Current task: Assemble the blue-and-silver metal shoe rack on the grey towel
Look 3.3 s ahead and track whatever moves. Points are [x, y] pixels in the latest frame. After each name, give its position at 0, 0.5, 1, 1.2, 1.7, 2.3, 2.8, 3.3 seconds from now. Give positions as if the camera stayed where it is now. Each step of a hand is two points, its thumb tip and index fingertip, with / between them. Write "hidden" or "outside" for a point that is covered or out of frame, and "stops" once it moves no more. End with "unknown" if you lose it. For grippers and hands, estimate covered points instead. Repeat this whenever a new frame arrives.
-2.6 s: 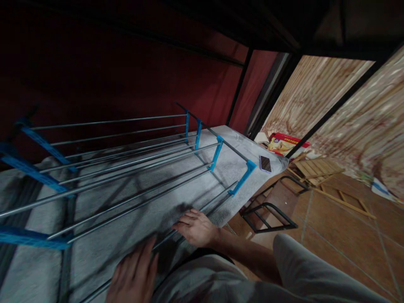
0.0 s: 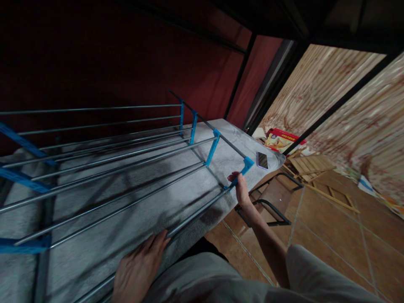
blue-and-silver metal shoe rack: [136, 167] [139, 174] [142, 181] [136, 181] [134, 173] stops
left hand: [161, 243]/[165, 234] [167, 247]/[166, 244] [166, 246]/[166, 243] [163, 242]/[166, 234] stops

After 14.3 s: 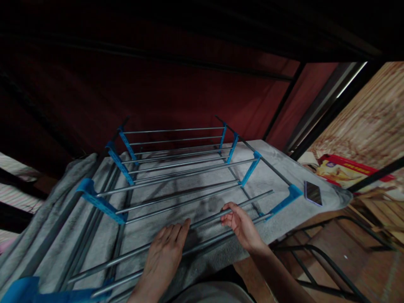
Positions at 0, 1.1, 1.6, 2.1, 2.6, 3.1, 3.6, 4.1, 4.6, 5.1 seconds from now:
silver metal rod: [193, 226] [186, 238] [186, 231] stops
left hand: [172, 239]/[188, 222] [178, 238]/[184, 239] [188, 198]/[193, 193] [204, 189]/[206, 188] [207, 185]/[209, 182] [208, 185]/[211, 181] [205, 188]/[212, 183] [204, 190]/[212, 183] [203, 191]/[212, 184] [209, 188]/[213, 184]
right hand: [229, 206]/[225, 208] [221, 197]/[219, 195] [212, 198]/[210, 196] [244, 189]/[245, 186] [248, 174]/[248, 171] [249, 174]/[248, 174] [248, 176]/[247, 174] stops

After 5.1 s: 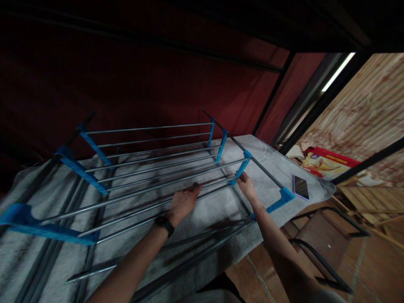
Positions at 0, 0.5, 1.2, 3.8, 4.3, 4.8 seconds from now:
blue-and-silver metal shoe rack: [175, 177] [171, 178] [175, 176] [165, 192] stops
left hand: [196, 194]/[201, 188] [224, 184]/[230, 178] [223, 185]/[232, 178] unknown
right hand: [236, 178]/[236, 176] [236, 176]/[235, 175] [235, 179]/[234, 177] [122, 205]/[112, 206] [118, 203]/[104, 199] [119, 204]/[103, 200]

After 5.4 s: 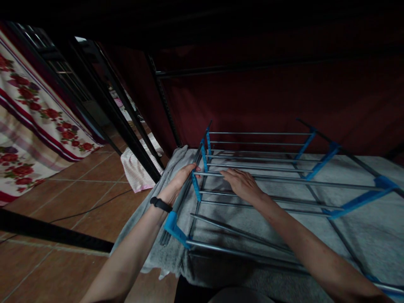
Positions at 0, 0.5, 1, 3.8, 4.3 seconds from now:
left hand: [195, 163]/[200, 169] [196, 162]/[200, 170] [197, 192]/[197, 192] unknown
right hand: [226, 179]/[219, 175] [225, 179]/[218, 173] [245, 212]/[235, 205] [233, 205]/[230, 204] [235, 234]/[234, 232]

